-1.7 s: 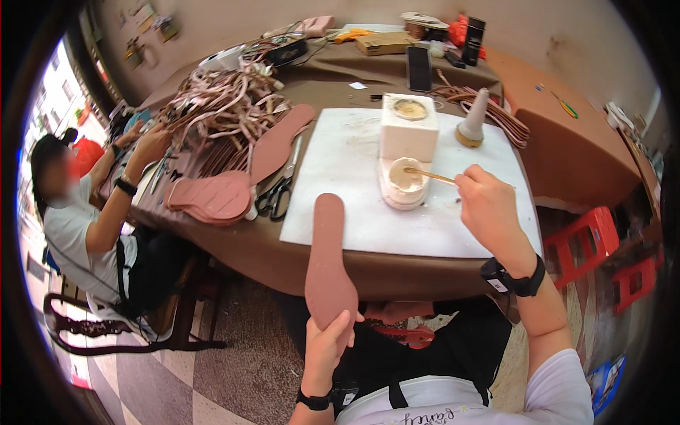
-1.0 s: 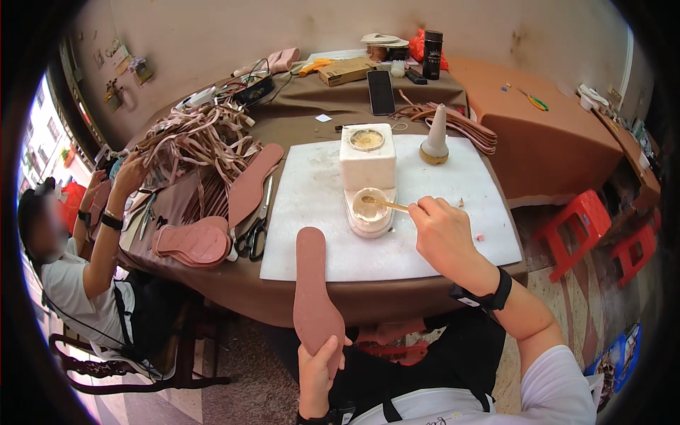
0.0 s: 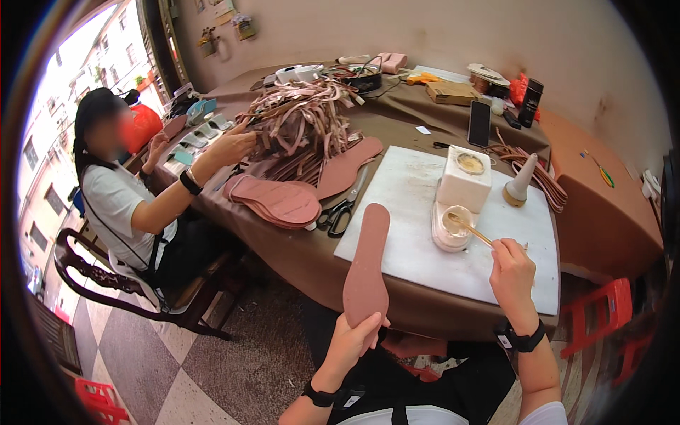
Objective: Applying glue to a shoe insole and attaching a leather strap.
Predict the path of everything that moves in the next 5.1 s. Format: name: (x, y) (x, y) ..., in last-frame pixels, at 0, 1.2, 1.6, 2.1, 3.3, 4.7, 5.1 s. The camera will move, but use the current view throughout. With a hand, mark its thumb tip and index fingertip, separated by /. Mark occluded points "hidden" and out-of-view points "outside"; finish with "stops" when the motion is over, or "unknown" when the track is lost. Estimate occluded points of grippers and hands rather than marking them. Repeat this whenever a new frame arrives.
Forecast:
pinkish-brown shoe insole: (368, 271) (366, 288) (373, 283) (383, 276) (357, 245) (306, 306) (306, 314)
left hand: (379, 314)/(384, 318) (376, 334)/(384, 336) (374, 326)/(377, 320) (393, 322)/(395, 324) (365, 281)/(367, 279) (316, 348)/(328, 337) (333, 351)/(336, 333)
right hand: (499, 255)/(497, 246) (494, 254)/(489, 244) (486, 267)/(485, 258) (499, 263)/(497, 251) (496, 269)/(496, 256) stops

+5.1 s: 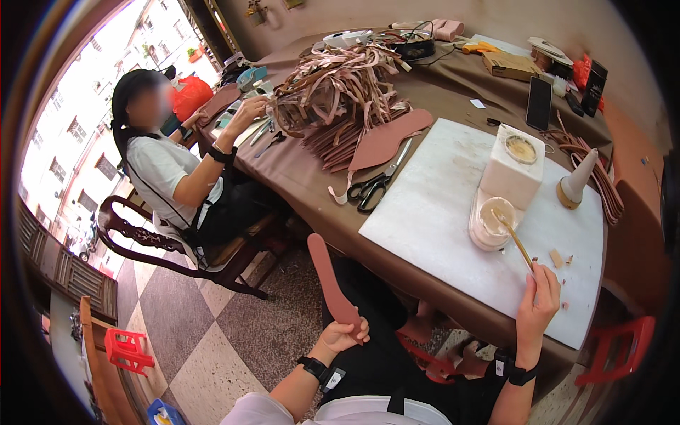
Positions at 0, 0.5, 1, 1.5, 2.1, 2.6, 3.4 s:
pinkish-brown shoe insole: (330, 285) (132, 344) (309, 283) (321, 275) (319, 274) (304, 280) (196, 342)
left hand: (350, 326)/(357, 309) (149, 350)/(151, 363) (345, 309)/(346, 295) (347, 305)/(349, 289) (346, 304)/(349, 287) (338, 306)/(337, 290) outside

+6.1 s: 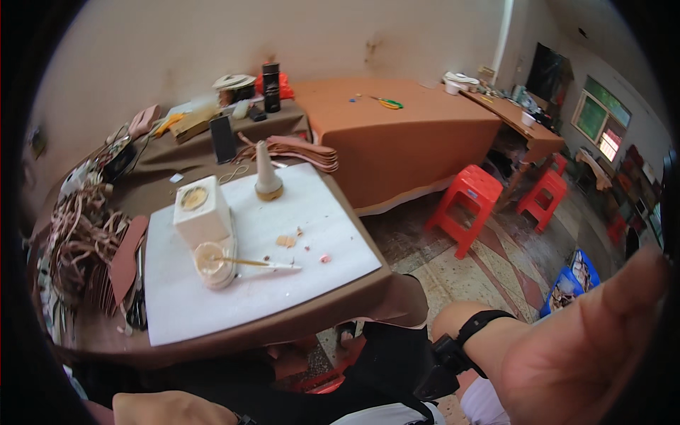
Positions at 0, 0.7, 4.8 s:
right hand: (511, 333)/(478, 275) (499, 246)/(444, 192) unknown

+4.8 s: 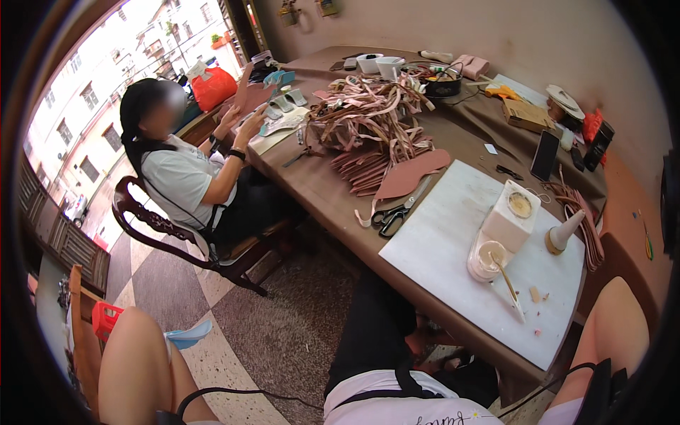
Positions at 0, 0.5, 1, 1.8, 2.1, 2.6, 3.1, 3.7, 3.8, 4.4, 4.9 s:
pinkish-brown shoe insole: hidden hidden (138, 381) (436, 257) (430, 247) (417, 213) (415, 217) (409, 215) (409, 213) (416, 212) (404, 228)

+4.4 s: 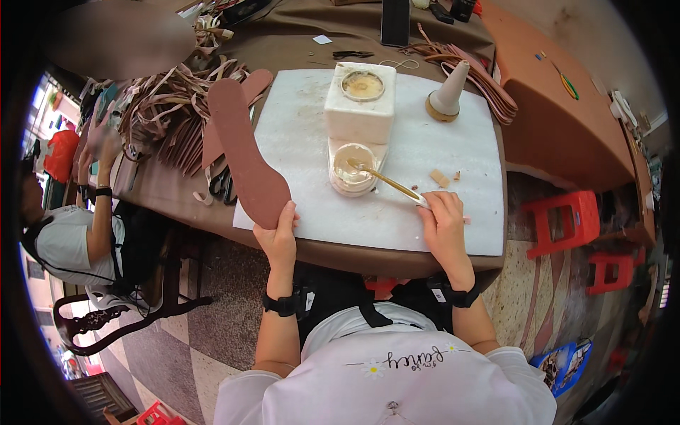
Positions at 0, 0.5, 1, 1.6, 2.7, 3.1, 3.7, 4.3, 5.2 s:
pinkish-brown shoe insole: (244, 159) (236, 187) (299, 188) (359, 197) (400, 207) (408, 216) (401, 226) stops
toothbrush-style glue brush: (393, 184) (397, 179) (396, 185) (409, 218) (475, 203) (452, 238) (453, 241) (436, 255) (495, 212)
left hand: (290, 204)/(291, 207) (275, 238)/(281, 234) (292, 248)/(315, 250) (335, 259)/(332, 242) (360, 268)/(361, 259) (360, 279)/(370, 252) (362, 278)/(366, 258) (364, 278)/(365, 267) (360, 281)/(363, 275)
right hand: (423, 211)/(425, 194) (422, 210)/(421, 190) (421, 212)/(423, 198) (434, 245)/(434, 228) (484, 231)/(490, 218) (467, 255)/(476, 240) (467, 258)/(477, 244) (452, 268)/(462, 253) (502, 239)/(511, 227)

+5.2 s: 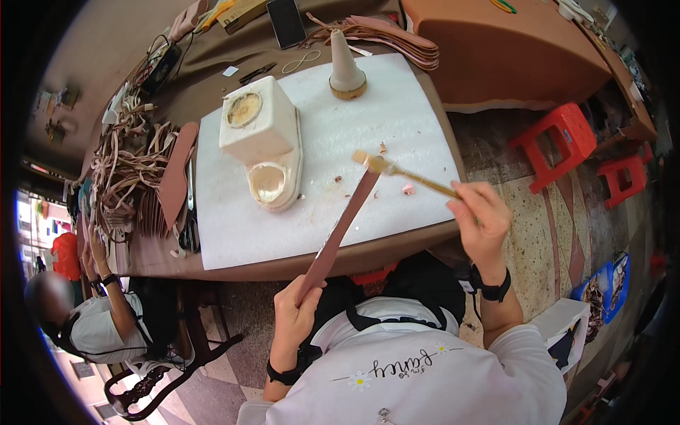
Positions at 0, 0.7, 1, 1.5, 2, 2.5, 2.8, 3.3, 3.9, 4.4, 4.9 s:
pinkish-brown shoe insole: (343, 226) (341, 230) (340, 229) (310, 210) (333, 216) (345, 219) (336, 219) (345, 224) (347, 222) (346, 193) (321, 192)
toothbrush-style glue brush: (416, 178) (409, 181) (414, 176) (416, 190) (398, 202) (392, 208) (400, 202) (413, 175) (421, 176) (375, 221) (339, 258)
left hand: (318, 289)/(321, 282) (316, 288)/(320, 283) (315, 287)/(320, 281) (311, 277)/(323, 268) (314, 281)/(332, 270) (315, 285)/(329, 269) (310, 287)/(327, 271) (310, 295)/(334, 274) (313, 291)/(339, 270) (337, 261)/(343, 242) (346, 270)/(323, 217)
right hand: (451, 201)/(456, 184) (442, 202)/(447, 185) (446, 197)/(448, 182) (442, 209)/(438, 199) (422, 217)/(421, 204) (424, 218)/(425, 204) (430, 212)/(432, 198) (440, 196)/(444, 183) (441, 200)/(444, 188) (366, 259)/(366, 249) (346, 273)/(344, 263)

